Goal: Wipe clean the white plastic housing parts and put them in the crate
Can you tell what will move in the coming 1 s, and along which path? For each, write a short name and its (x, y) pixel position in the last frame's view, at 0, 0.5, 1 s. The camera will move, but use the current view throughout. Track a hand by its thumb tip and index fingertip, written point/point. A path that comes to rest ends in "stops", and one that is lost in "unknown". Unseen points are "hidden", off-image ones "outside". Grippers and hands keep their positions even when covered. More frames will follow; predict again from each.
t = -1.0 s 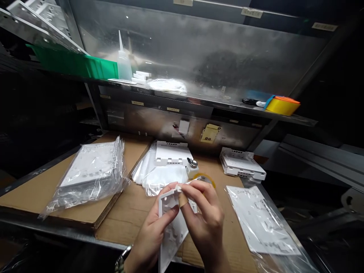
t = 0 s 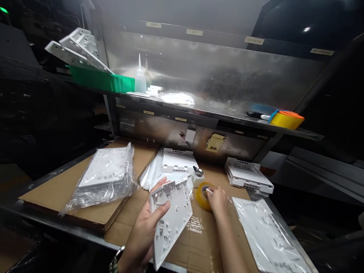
white plastic housing panel: (171, 218) (137, 231) outside
left hand: (170, 198)/(161, 181) (97, 221)/(129, 202) outside

